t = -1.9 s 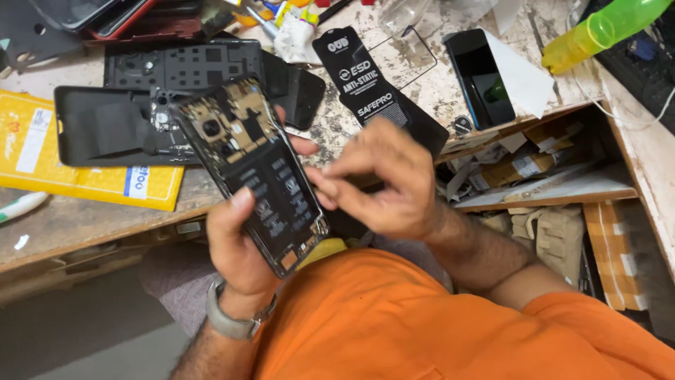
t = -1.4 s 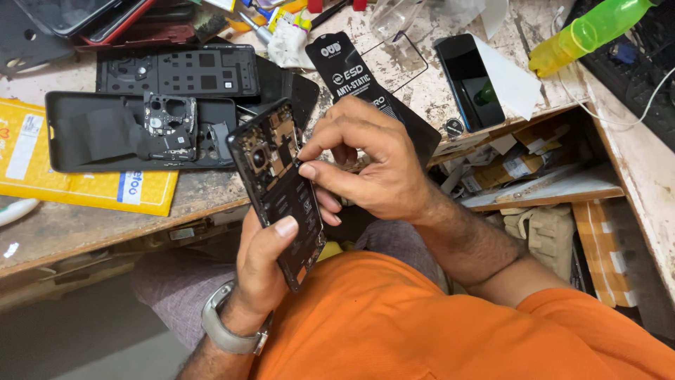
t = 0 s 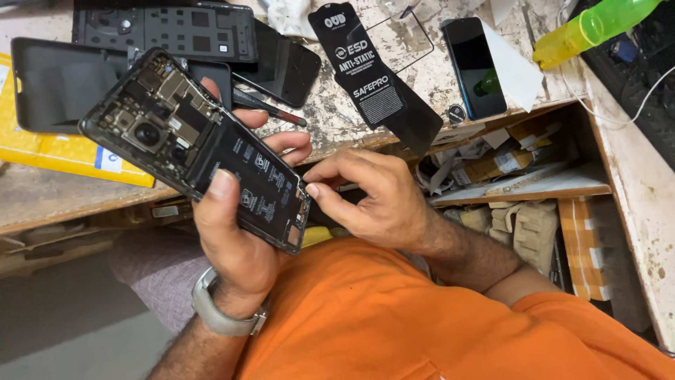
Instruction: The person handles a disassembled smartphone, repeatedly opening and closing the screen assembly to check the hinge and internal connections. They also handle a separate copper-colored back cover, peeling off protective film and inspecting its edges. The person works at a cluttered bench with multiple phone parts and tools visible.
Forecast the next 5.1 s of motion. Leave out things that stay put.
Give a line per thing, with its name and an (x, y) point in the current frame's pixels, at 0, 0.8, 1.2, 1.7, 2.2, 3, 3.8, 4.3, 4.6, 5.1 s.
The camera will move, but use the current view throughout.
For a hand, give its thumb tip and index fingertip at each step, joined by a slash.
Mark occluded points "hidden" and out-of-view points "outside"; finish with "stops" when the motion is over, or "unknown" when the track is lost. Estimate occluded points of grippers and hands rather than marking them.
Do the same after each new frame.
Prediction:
black smartphone with exposed internals: (211, 151) (226, 155) (221, 144) (212, 135) (213, 131) (227, 138) (242, 91) (231, 61) (228, 52) (225, 65)
left hand: (221, 170)/(227, 105) (261, 184)/(231, 113) (247, 165)/(236, 107) (236, 161)/(253, 105) (234, 159)/(248, 93) (246, 147)/(273, 102) (254, 95)/(257, 45) (225, 50)/(266, 30) (219, 45)/(260, 24) (214, 54)/(261, 32)
right hand: (314, 191)/(311, 176) (311, 180)/(308, 169) (315, 169)/(311, 161) (320, 165)/(313, 161) (324, 164)/(317, 161) (332, 165)/(328, 167) (344, 132)/(335, 115) (323, 125)/(321, 97) (321, 124)/(316, 97) (320, 128)/(319, 104)

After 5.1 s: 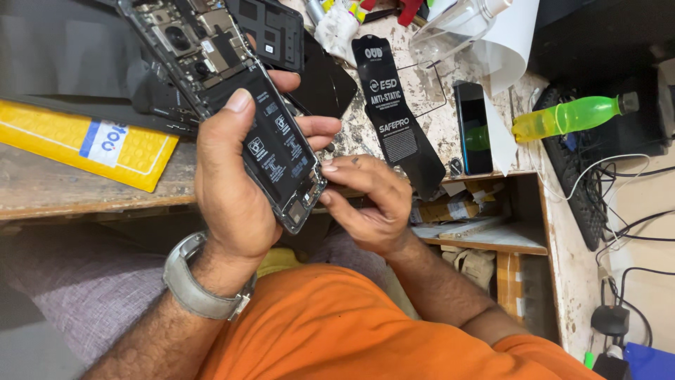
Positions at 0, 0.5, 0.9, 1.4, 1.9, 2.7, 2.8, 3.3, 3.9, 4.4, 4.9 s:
black smartphone with exposed internals: (230, 103) (215, 109) (216, 114) (212, 117) (209, 123) (201, 135) (199, 136) (191, 141) (193, 155) (174, 167) (150, 194)
left hand: (226, 96)/(289, 80) (208, 105)/(275, 87) (212, 113)/(271, 92) (206, 121)/(256, 95) (198, 122)/(266, 104) (183, 137)/(242, 114) (181, 140)/(240, 116) (172, 146)/(231, 119) (176, 163)/(226, 127) (155, 182)/(207, 133) (129, 220)/(180, 160)
right hand: (321, 194)/(330, 172) (312, 198)/(317, 180) (307, 193)/(309, 182) (299, 205)/(302, 187) (302, 218)/(307, 187) (305, 220)/(300, 200) (309, 218)/(306, 196) (294, 222)/(291, 213) (286, 242)/(287, 226) (271, 254)/(265, 237) (266, 277)/(257, 262)

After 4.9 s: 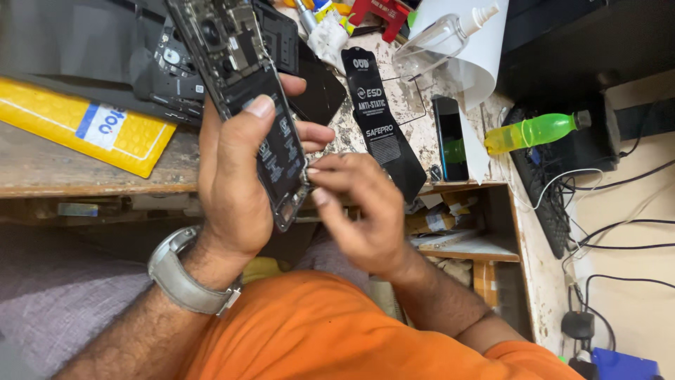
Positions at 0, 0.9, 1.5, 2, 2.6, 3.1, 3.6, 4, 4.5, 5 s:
black smartphone with exposed internals: (246, 103) (227, 105) (237, 115) (274, 128) (275, 137) (284, 141) (295, 136) (307, 142) (314, 144) (323, 171)
left hand: (249, 106)/(273, 75) (235, 114)/(264, 76) (237, 122)/(285, 90) (274, 138)/(312, 110) (240, 134)/(293, 113) (258, 141)/(302, 124) (262, 119)/(312, 127) (292, 134)/(316, 128) (305, 138)/(321, 122) (326, 183)/(310, 130)
right hand: (320, 193)/(316, 174) (315, 163)/(308, 159) (333, 189)/(326, 173) (354, 152)/(348, 128) (317, 137)/(304, 109) (320, 149)/(312, 120) (318, 187)/(339, 118) (315, 163)/(324, 120) (321, 164)/(333, 121) (338, 188)/(334, 143)

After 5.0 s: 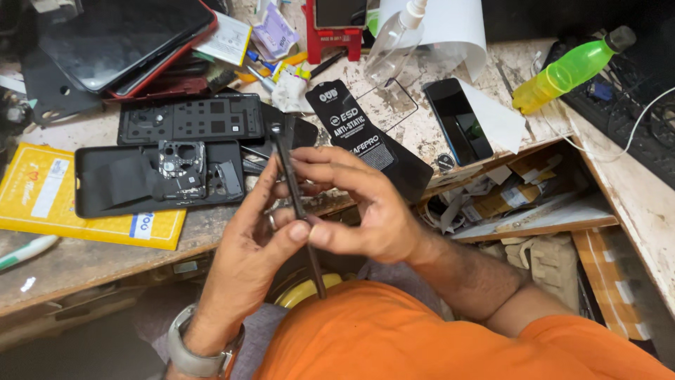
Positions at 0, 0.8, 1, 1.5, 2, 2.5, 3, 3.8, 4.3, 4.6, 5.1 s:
black smartphone with exposed internals: (298, 209) (319, 197) (320, 197) (321, 187) (322, 184) (320, 186) (319, 188) (317, 192) stops
left hand: (305, 225)/(280, 157) (352, 237)/(278, 153) (350, 231)/(278, 153) (346, 218)/(276, 152) (349, 216)/(278, 151) (345, 216)/(276, 156) (342, 220)/(275, 157) (340, 223)/(275, 159) (340, 227)/(275, 161) stops
right hand: (316, 231)/(298, 169) (358, 212)/(333, 163) (356, 212)/(331, 160) (353, 201)/(328, 159) (352, 198)/(328, 152) (349, 200)/(326, 154) (346, 203)/(326, 154) (344, 206)/(325, 157) stops

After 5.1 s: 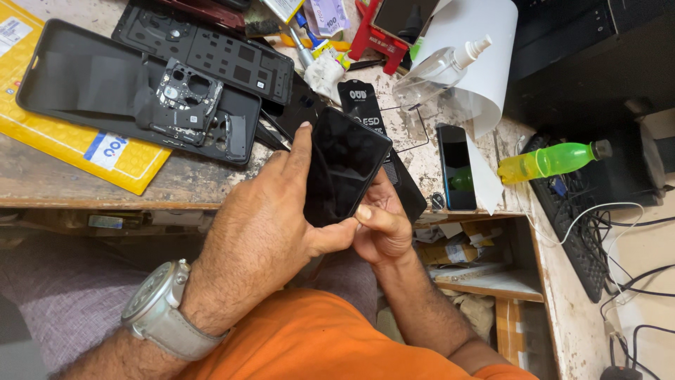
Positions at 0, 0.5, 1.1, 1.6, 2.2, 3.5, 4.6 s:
black smartphone with exposed internals: (334, 183) (334, 183) (333, 184) (332, 185) (317, 180) (278, 155) (233, 107)
left hand: (359, 235)/(303, 121) (359, 235)/(302, 121) (360, 234)/(298, 125) (359, 236)/(303, 124) (303, 196)/(289, 126) (248, 168)/(234, 102) (203, 140)/(164, 76)
right hand: (362, 210)/(350, 145) (360, 212)/(348, 146) (360, 213)/(348, 148) (359, 212)/(347, 149) (358, 186)/(339, 148) (337, 185)/(310, 148) (312, 193)/(309, 164)

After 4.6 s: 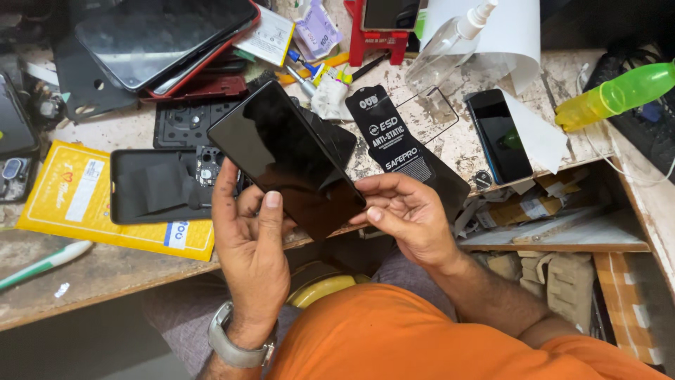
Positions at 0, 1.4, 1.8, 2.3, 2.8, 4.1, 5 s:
black smartphone with exposed internals: (288, 160) (312, 190) (304, 192) (300, 195) (305, 201) stops
left hand: (274, 199)/(233, 157) (330, 204)/(276, 144) (327, 204)/(257, 144) (329, 211)/(248, 158) (340, 223)/(248, 168) (335, 219)/(242, 158) (337, 229)/(237, 160)
right hand: (373, 210)/(363, 184) (389, 264)/(356, 209) (386, 258)/(378, 231) (389, 261)/(381, 239) (384, 263)/(372, 230) (377, 260)/(371, 240) (383, 270)/(391, 261)

